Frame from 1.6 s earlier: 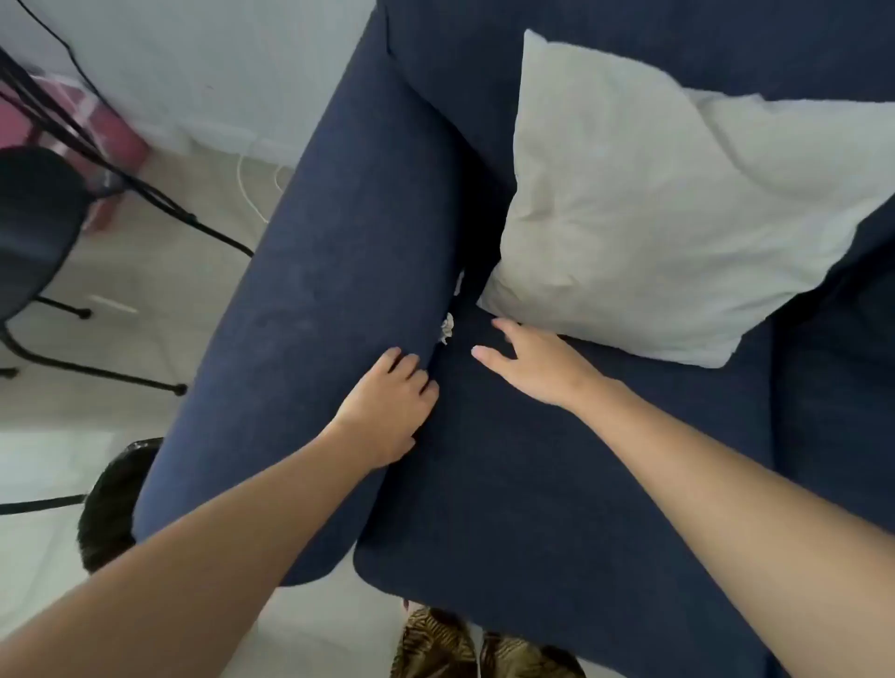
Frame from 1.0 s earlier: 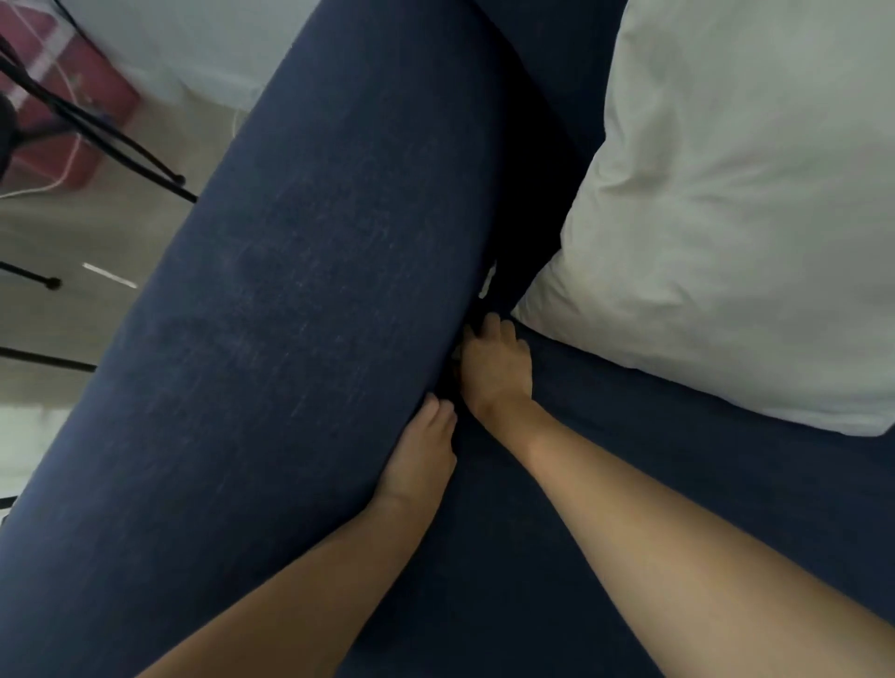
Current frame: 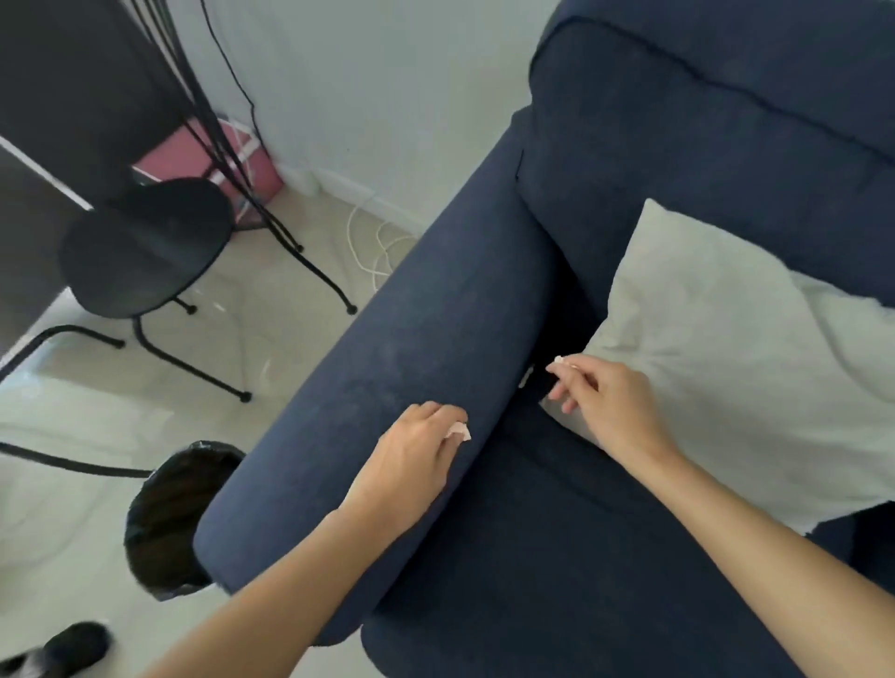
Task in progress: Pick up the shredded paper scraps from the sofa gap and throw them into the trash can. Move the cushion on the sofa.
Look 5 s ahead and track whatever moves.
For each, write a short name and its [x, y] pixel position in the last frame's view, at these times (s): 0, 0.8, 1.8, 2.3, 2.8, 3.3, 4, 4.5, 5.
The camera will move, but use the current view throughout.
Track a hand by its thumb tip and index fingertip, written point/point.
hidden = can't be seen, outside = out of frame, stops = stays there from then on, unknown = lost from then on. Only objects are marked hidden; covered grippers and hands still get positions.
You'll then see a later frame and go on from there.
white square cushion: [741, 370] [741, 370] [741, 370] [741, 370] [741, 370] [690, 372] [597, 586] [565, 638] [556, 588]
crumpled paper scrap: [457, 432] [65, 529] [80, 523] hidden hidden hidden hidden hidden hidden
tiny paper scrap: [561, 362] [159, 417] hidden hidden hidden hidden hidden hidden hidden
left hand: [455, 428]/[466, 425] [66, 530]/[69, 510] [38, 570]/outside [70, 486]/[43, 430] [475, 411]/[433, 303] [739, 364]/[647, 256] [685, 510]/[595, 417] [602, 586]/[540, 498] [533, 448]/[545, 380]
right hand: [560, 364]/[548, 380] [155, 421]/[158, 418] [83, 525]/[104, 457] [83, 450]/[119, 371] [593, 395]/[671, 323] [876, 414]/outside [821, 582]/[881, 566] [738, 647]/[797, 645] [652, 440]/[706, 436]

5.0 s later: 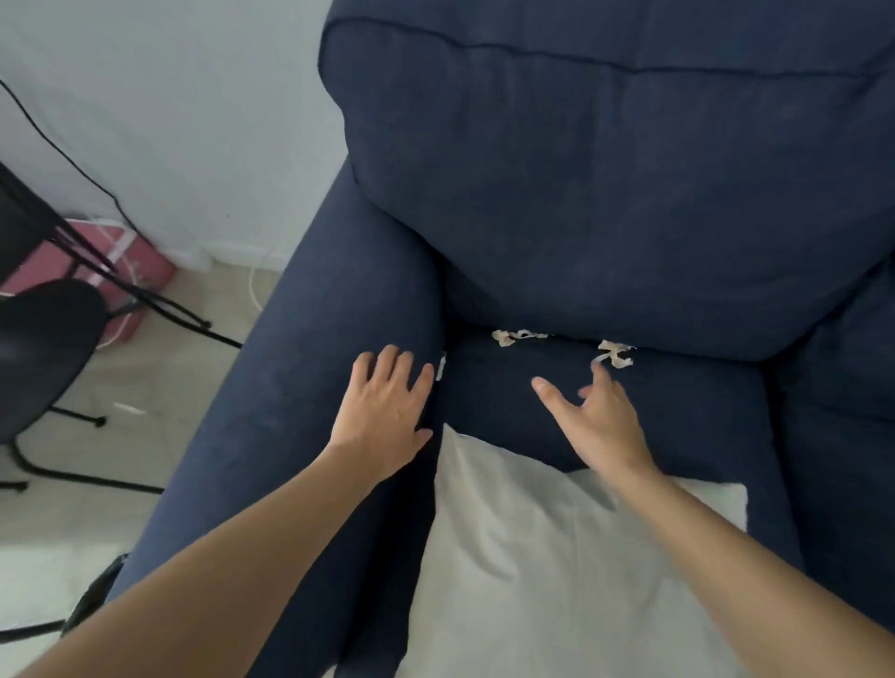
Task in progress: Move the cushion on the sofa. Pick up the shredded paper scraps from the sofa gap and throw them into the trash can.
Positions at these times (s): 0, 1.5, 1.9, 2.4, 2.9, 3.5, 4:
thin shredded paper scrap: [441, 366] hidden [208, 387] outside outside outside hidden
twisted paper scrap: [513, 337] [518, 337] [294, 330] outside outside outside hidden
left hand: [436, 424]/[428, 356] [421, 373]/[430, 371] [211, 387]/[220, 387] outside outside outside outside
right hand: [537, 376]/[593, 359] [516, 333]/[509, 339] [293, 329]/[276, 330] outside outside outside outside/[12, 429]

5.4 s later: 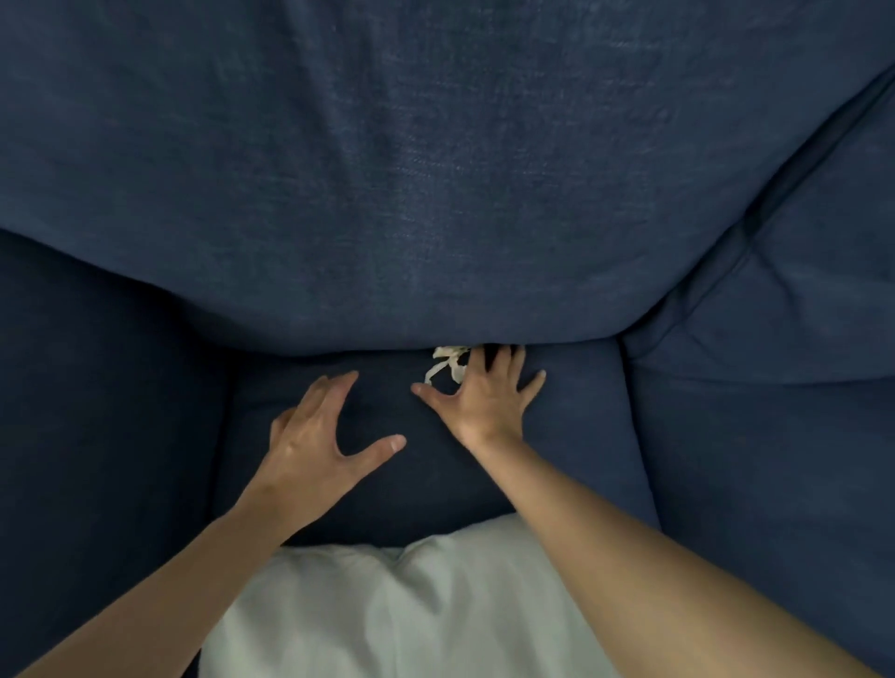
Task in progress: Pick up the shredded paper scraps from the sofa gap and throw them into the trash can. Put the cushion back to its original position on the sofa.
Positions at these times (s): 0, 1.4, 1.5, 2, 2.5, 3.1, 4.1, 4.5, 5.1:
white square cushion: [406, 615] [406, 615] [406, 615] [406, 615] [406, 615] [406, 615] outside outside [440, 279]
paper scrap with dangling strip: [449, 363] outside outside hidden outside hidden hidden hidden hidden
left hand: [401, 436]/[353, 372] outside unknown
right hand: [415, 383]/[476, 337] outside outside unknown

